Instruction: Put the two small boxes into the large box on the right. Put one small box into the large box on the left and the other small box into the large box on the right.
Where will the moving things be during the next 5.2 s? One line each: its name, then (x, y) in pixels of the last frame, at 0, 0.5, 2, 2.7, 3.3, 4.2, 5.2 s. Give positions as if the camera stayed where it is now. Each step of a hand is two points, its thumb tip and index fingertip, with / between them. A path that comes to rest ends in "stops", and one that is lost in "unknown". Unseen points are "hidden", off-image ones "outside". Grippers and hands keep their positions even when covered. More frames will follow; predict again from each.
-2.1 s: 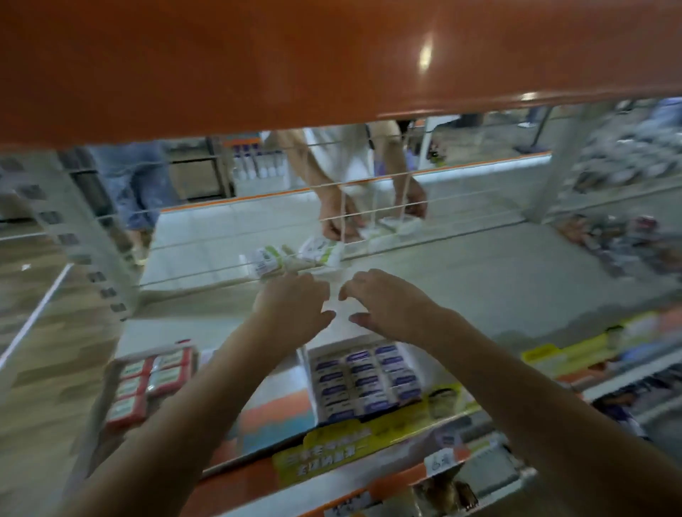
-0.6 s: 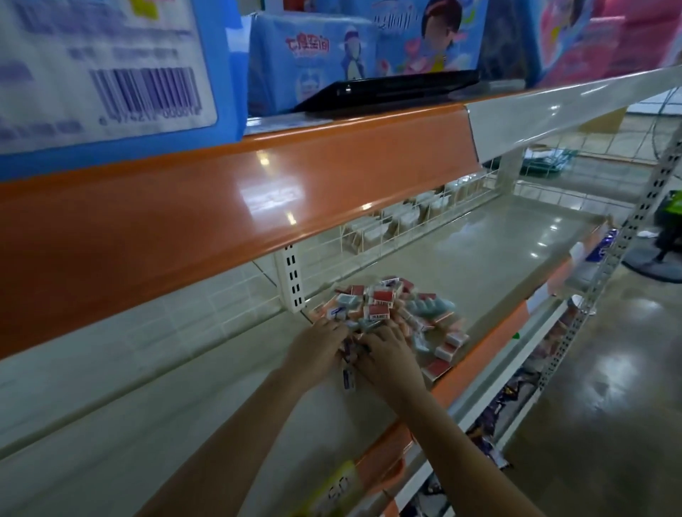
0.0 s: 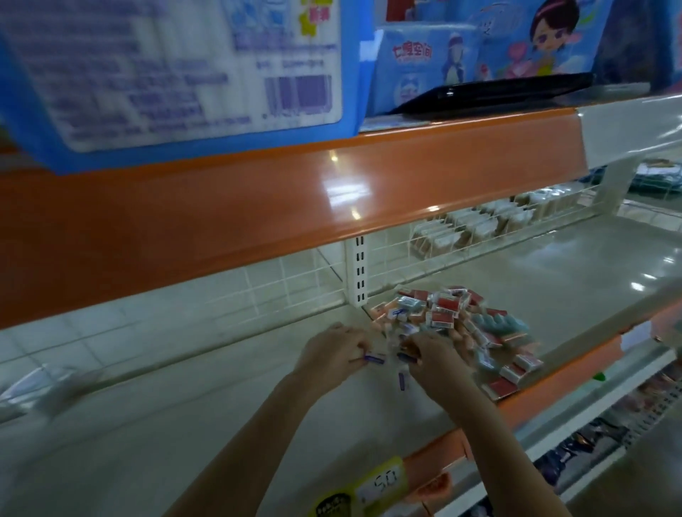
small blue-and-white eraser box: (374, 358) (128, 442) outside outside hidden hidden hidden
small blue-and-white eraser box: (407, 356) (178, 420) outside outside outside hidden hidden
left hand: (370, 353)/(368, 341) (116, 448)/(114, 436) outside outside outside (41, 472)/(71, 432) (431, 349)/(425, 326)
right hand: (408, 354)/(402, 345) (181, 421)/(165, 406) outside outside outside (88, 441)/(103, 412) (475, 353)/(479, 333)

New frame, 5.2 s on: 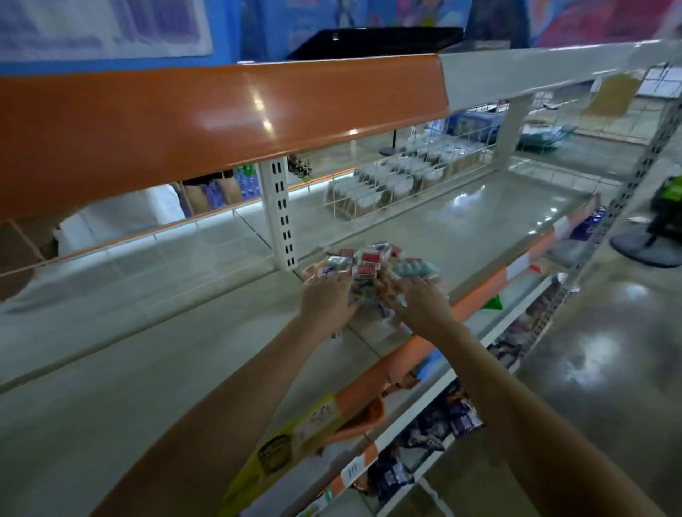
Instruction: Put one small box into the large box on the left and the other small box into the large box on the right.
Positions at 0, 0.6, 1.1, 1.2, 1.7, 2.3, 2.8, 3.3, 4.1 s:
small red-and-white eraser box: hidden (366, 271) (354, 278) (349, 282) (289, 300) outside outside outside hidden
small light blue eraser box: hidden hidden hidden hidden (331, 307) (46, 439) outside outside outside
left hand: (358, 298)/(351, 279) (358, 272)/(360, 253) (343, 284)/(344, 264) (340, 287)/(341, 270) (286, 309)/(283, 290) outside outside outside unknown
right hand: (394, 296)/(397, 278) (362, 298)/(364, 284) (359, 303)/(363, 281) (362, 305)/(365, 290) (333, 323)/(328, 299) (68, 441)/(24, 432) outside outside outside

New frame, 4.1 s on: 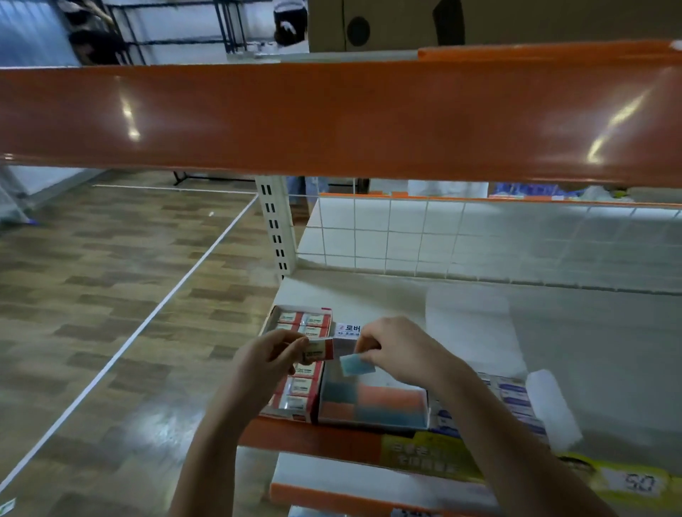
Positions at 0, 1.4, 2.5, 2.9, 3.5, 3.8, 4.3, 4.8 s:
left hand: (305, 343)/(310, 344) (305, 339)/(303, 333) (411, 313)/(414, 297) outside outside outside outside outside
right hand: (358, 347)/(354, 345) (321, 351)/(324, 339) (413, 322)/(418, 298) outside outside outside outside outside

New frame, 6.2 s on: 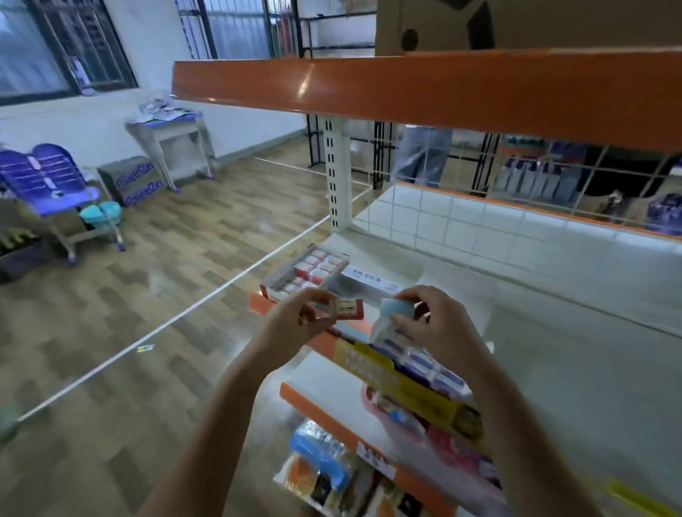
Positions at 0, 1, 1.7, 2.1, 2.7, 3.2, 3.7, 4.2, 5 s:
small red-and-white eraser box: (345, 309) (302, 266) (293, 275) hidden hidden hidden hidden hidden hidden
small light blue eraser box: (396, 309) (355, 302) (349, 300) hidden hidden hidden hidden hidden hidden
left hand: (332, 321)/(338, 298) (294, 272)/(298, 256) (303, 277)/(307, 268) (311, 272)/(321, 265) (588, 402)/(607, 377) outside outside outside outside
right hand: (390, 315)/(392, 296) (347, 298)/(357, 289) (343, 288)/(349, 287) (341, 278)/(348, 278) (644, 418)/(667, 405) outside outside outside outside

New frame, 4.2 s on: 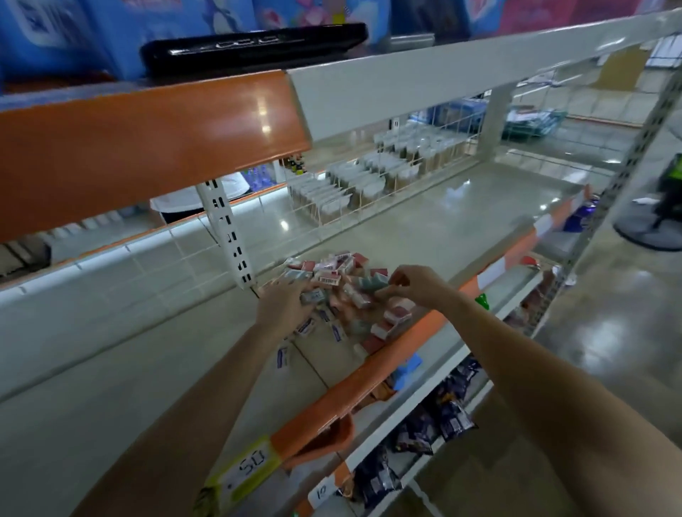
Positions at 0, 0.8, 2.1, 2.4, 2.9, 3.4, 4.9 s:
small light blue eraser box: (312, 296) (238, 334) hidden outside outside outside outside
small orange eraser box: hidden (282, 315) outside outside outside outside outside
left hand: (316, 305)/(314, 279) (234, 347)/(227, 325) unknown
right hand: (381, 294)/(394, 286) (290, 306)/(283, 307) outside outside outside outside outside

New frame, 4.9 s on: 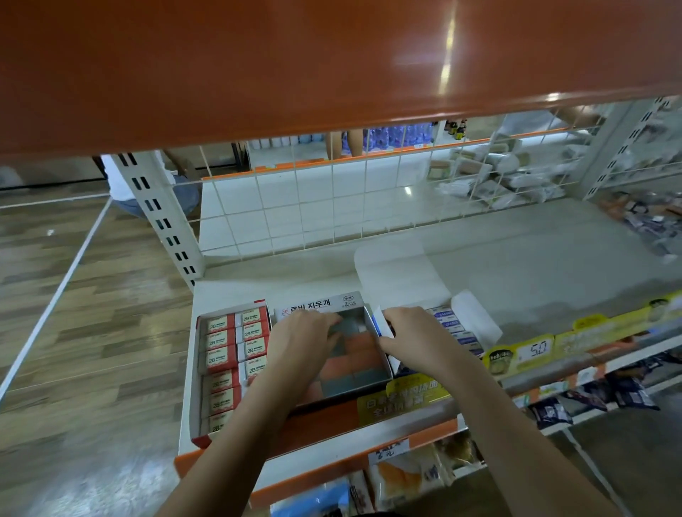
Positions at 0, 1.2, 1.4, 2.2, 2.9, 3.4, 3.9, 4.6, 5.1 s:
small red-and-white eraser box: hidden hidden hidden hidden outside outside (681, 250) outside (483, 360)
small light blue eraser box: hidden hidden hidden hidden outside outside outside outside (514, 319)
left hand: (341, 316)/(345, 303) (510, 283)/(503, 265) (599, 285)/(591, 264) outside (681, 209)/(677, 197) outside (669, 249)/(681, 250) (679, 387)/outside (473, 371)/(475, 364)
right hand: (383, 335)/(396, 337) (510, 286)/(504, 271) (608, 283)/(603, 265) outside outside outside outside outside (516, 334)/(520, 311)

